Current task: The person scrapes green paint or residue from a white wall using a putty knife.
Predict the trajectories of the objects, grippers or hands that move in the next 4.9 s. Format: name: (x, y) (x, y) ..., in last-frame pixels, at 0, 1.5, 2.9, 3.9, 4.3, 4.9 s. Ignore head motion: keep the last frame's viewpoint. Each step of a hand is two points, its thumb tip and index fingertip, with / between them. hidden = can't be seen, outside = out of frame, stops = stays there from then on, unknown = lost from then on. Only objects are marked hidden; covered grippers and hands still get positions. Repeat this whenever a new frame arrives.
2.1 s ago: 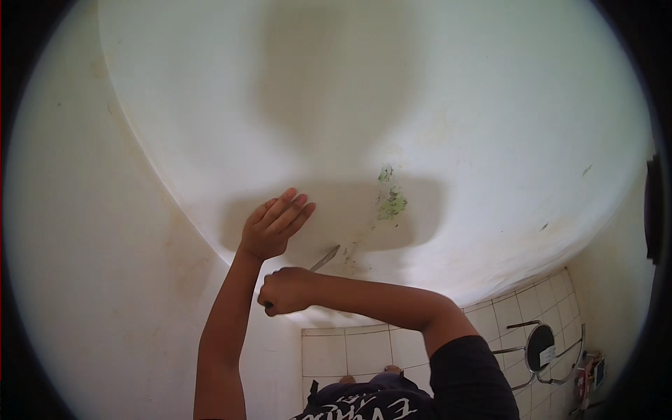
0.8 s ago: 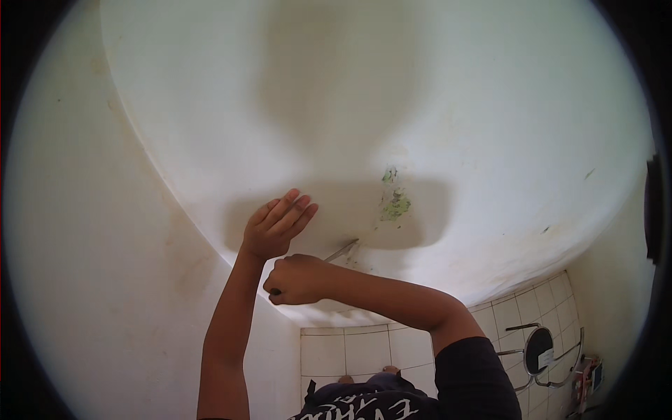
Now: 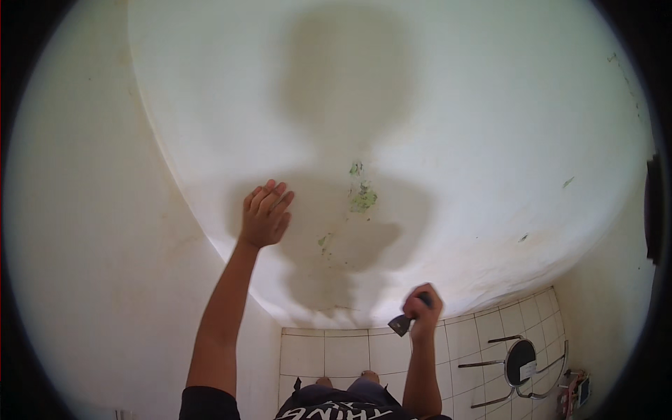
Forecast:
putty knife with black handle: (407, 318) (393, 302) (379, 215) (371, 225) (369, 218) (371, 237)
left hand: (289, 211)/(296, 195) (391, 312)/(392, 305) (302, 227)/(245, 189) stops
right hand: (411, 301)/(413, 301) (404, 322)/(398, 300) (384, 237)/(373, 214) (369, 246)/(363, 224) (367, 241)/(363, 218) (367, 252)/(364, 230)

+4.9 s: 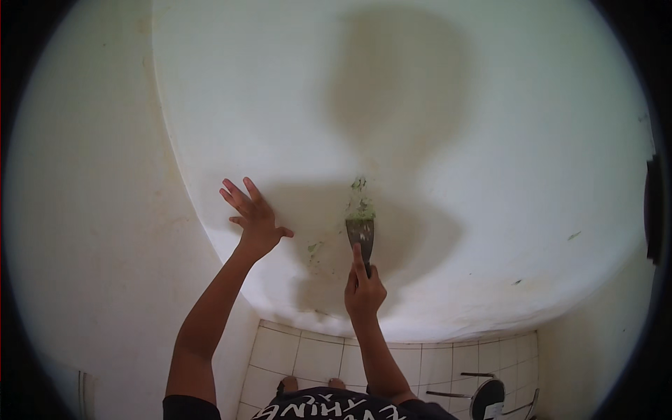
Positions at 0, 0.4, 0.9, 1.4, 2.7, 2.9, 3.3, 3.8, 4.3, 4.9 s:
putty knife with black handle: (363, 253) (366, 239) (367, 238) (360, 254) (357, 273) (357, 273) (358, 276) (368, 248) (358, 271) (370, 272)
right hand: (356, 267)/(357, 245) (357, 262)/(359, 238) (358, 255)/(360, 231) (355, 269)/(357, 246) (349, 284)/(352, 268) (349, 282)/(353, 264) (348, 288)/(352, 271) (355, 266)/(361, 248) (352, 280)/(355, 263) (363, 281)/(370, 264)

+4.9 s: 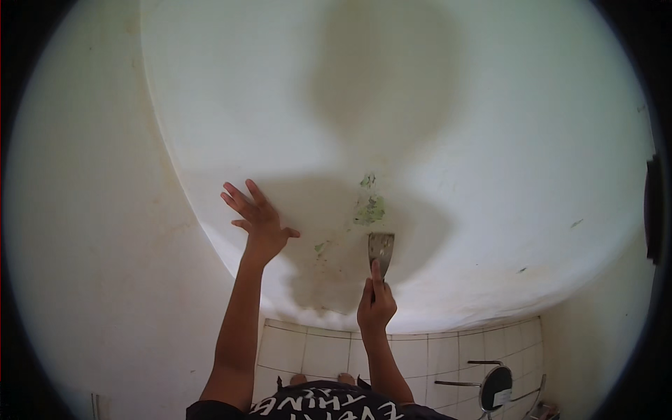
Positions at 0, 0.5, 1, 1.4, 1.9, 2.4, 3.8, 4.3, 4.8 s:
putty knife with black handle: (380, 267) (389, 245) (370, 263) (367, 261) (375, 255) (378, 253) (385, 259) (431, 235) (399, 204)
left hand: (300, 227)/(246, 183) (299, 226)/(246, 182) (300, 227)/(245, 182) (301, 226)/(246, 180) (284, 271)/(279, 235) (256, 264)/(281, 238) (273, 276)/(280, 244) (280, 214)/(277, 185) (288, 208)/(284, 186)
right hand: (373, 277)/(380, 259) (377, 260)/(388, 242) (363, 276)/(366, 258) (372, 271)/(369, 252) (381, 268)/(363, 251) (388, 269)/(367, 253) (397, 275)/(405, 256) (431, 217)/(457, 206) (477, 205)/(441, 197)

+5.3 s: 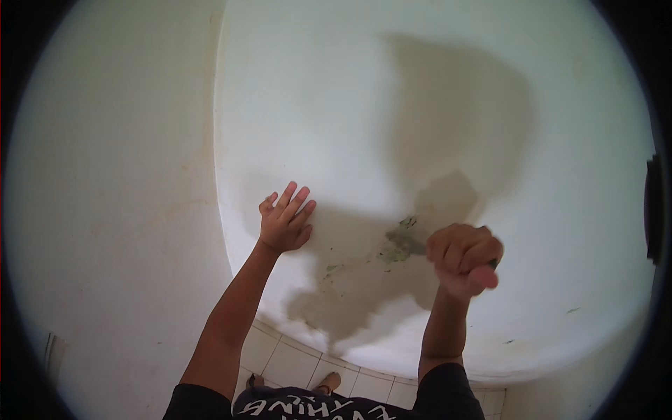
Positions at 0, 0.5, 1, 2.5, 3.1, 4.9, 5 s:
putty knife with black handle: (425, 249) (381, 259) (350, 270) (353, 267) (362, 258) (328, 263) (324, 267)
right hand: (475, 264)/(453, 252) (416, 286)/(411, 271) (383, 291)/(381, 276) (378, 295)/(380, 287) (392, 278)/(390, 272) (367, 323)/(369, 293) (351, 282)/(360, 274)

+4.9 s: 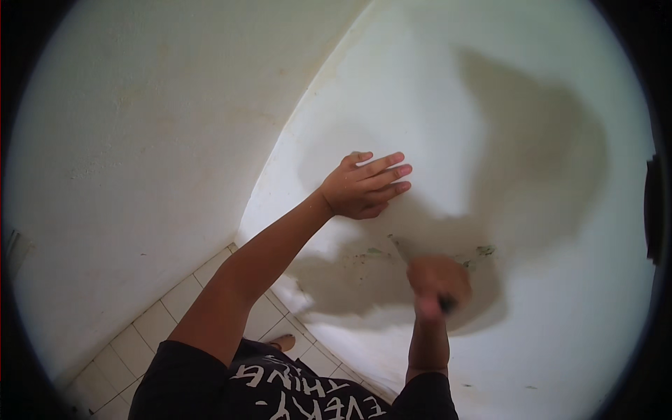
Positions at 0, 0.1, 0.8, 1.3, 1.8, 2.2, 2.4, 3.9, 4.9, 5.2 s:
putty knife with black handle: (411, 264) (401, 265) (422, 268) (425, 259) (420, 261) (390, 266) (402, 270) (372, 273) (372, 274) (380, 272)
right hand: (435, 344)/(431, 309) (435, 297)/(426, 285) (458, 311)/(443, 290) (451, 307)/(439, 288) (438, 294)/(429, 280) (394, 298)/(396, 289) (411, 326)/(409, 303) (369, 296)/(372, 293) (390, 288)/(387, 288) (392, 304)/(387, 295)

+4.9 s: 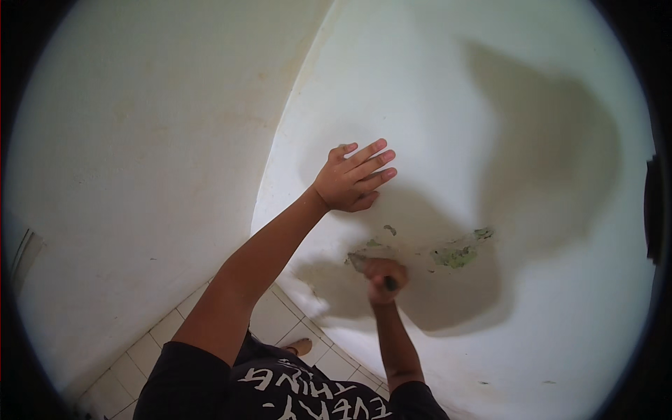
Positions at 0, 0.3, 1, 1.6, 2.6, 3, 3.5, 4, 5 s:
putty knife with black handle: (368, 269) (375, 266) (374, 278) (393, 358) (528, 324) (521, 300) (520, 290) (539, 319) (522, 300)
left hand: (372, 191)/(391, 175) (366, 190)/(386, 175) (365, 192)/(383, 177) (367, 190)/(380, 169) (392, 221)/(373, 159) (366, 235)/(369, 162) stops
right hand: (385, 282)/(386, 282) (387, 298)/(384, 289) (360, 324)/(371, 306) (428, 383)/(410, 376) (550, 357)/(525, 334) (559, 328)/(531, 317) (560, 340)/(533, 321) (560, 368)/(540, 340) (554, 352)/(528, 332)

